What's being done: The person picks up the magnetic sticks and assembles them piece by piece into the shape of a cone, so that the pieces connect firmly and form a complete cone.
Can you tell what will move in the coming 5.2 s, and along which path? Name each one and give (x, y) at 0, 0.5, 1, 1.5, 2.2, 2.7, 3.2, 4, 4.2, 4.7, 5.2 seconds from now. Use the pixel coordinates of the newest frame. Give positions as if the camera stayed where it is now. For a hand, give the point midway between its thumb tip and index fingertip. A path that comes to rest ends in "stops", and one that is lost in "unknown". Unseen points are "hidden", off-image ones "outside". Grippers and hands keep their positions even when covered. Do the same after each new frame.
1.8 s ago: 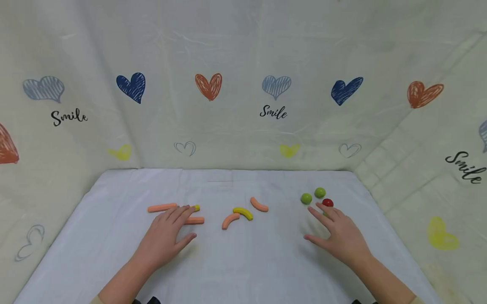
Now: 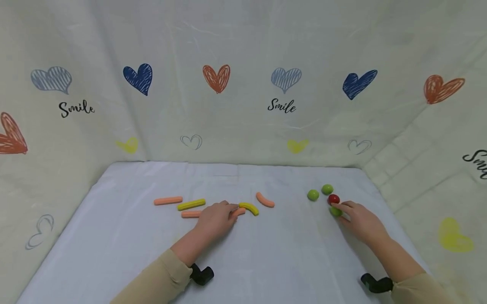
pink curved magnetic stick: (237, 213) (238, 212) (239, 213) (239, 214) (238, 220) (237, 221) (238, 222) (233, 230) stops
green magnetic ball: (336, 210) (337, 213) (337, 215) (333, 216) (294, 220) (263, 222) (252, 222) (247, 224) (245, 223) stops
left hand: (244, 214) (247, 213) (248, 213) (248, 215) (248, 220) (247, 222) (248, 223) (246, 227) (242, 230) stops
right hand: (343, 215) (343, 217) (343, 218) (338, 219) (300, 222) (269, 226) (258, 225) (252, 228) (250, 227) (251, 222) (259, 210)

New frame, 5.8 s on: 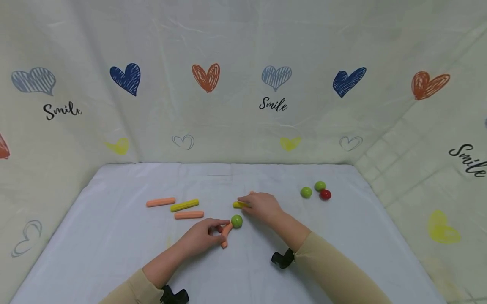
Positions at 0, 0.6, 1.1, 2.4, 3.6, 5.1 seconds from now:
pink curved magnetic stick: (225, 233) (225, 233) (226, 232) (226, 233) (226, 239) (238, 250)
yellow curved magnetic stick: (240, 205) (241, 203) (245, 211) (249, 216) (253, 219) (238, 218)
green magnetic ball: (237, 221) (237, 221) (237, 221) (237, 221) (239, 222) (233, 231)
left hand: (235, 231) (235, 232) (235, 232) (235, 228) (249, 224) (240, 233)
right hand: (247, 207) (248, 205) (253, 214) (258, 217) (261, 221) (246, 216)

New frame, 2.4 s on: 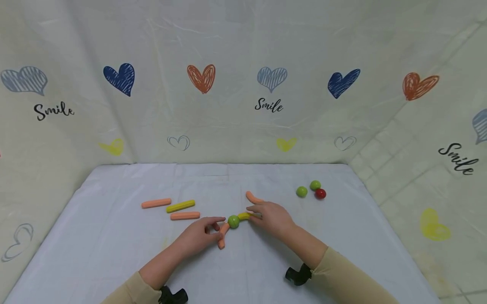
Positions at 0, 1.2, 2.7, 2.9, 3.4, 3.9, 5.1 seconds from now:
pink curved magnetic stick: (222, 233) (223, 239) (234, 250) stops
yellow curved magnetic stick: (245, 216) (249, 218) (234, 218) stops
green magnetic ball: (234, 221) (235, 223) (230, 231) stops
left hand: (232, 228) (245, 224) (237, 233) (236, 234) (237, 220) (246, 216) (246, 218)
right hand: (255, 216) (258, 221) (242, 216) (242, 217) (250, 209) (279, 196) (311, 190)

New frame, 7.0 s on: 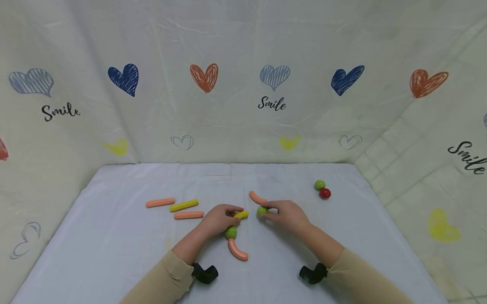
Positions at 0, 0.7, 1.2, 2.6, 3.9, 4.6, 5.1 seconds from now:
pink curved magnetic stick: (236, 252) (236, 252) (245, 253) (249, 254) stops
pink curved magnetic stick: (258, 199) (258, 199) (258, 199) (257, 198) (264, 207) stops
green magnetic ball: (262, 212) (253, 215) (250, 213) stops
right hand: (268, 213) (258, 216) (255, 214) (265, 203) (272, 206) (271, 210) (271, 210)

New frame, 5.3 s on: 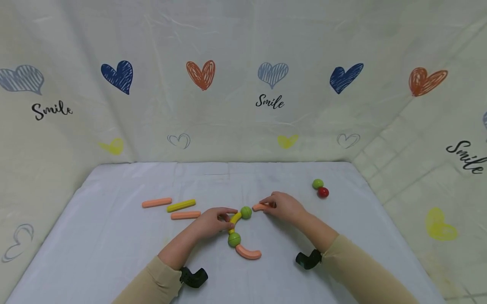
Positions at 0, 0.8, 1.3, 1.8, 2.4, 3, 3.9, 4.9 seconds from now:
pink curved magnetic stick: (247, 254) (247, 254) (247, 254) (247, 254) (251, 256) (261, 253) (267, 247) (267, 247)
yellow curved magnetic stick: (234, 220) (235, 220) (234, 220) (233, 225) (231, 230) (233, 235) stops
pink curved magnetic stick: (263, 207) (260, 207) (261, 208) (261, 209) (258, 208) (250, 206) (244, 205) (245, 204)
green magnetic ball: (234, 240) (234, 240) (234, 240) (234, 240) (235, 244) (243, 248) (248, 247) (248, 247)
green magnetic ball: (246, 213) (246, 213) (246, 213) (246, 213) (243, 214) (238, 217) stops
left hand: (243, 221) (243, 220) (248, 214) (255, 214) (253, 215) (248, 217) (244, 218) (250, 205)
right hand: (269, 209) (268, 209) (270, 212) (269, 213) (265, 212) (256, 208) (250, 205) (308, 184)

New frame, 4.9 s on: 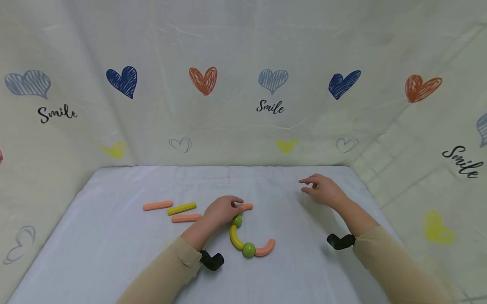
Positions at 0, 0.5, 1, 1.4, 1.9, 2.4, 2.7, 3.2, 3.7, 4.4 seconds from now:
green magnetic ball: (315, 186) (315, 186) (317, 187) (315, 187) (306, 185) (278, 200) (268, 206) (261, 208) stops
right hand: (308, 187) (325, 187) (324, 187) (323, 187) (312, 186) (286, 201) (275, 208) (269, 210) (266, 208) (271, 217)

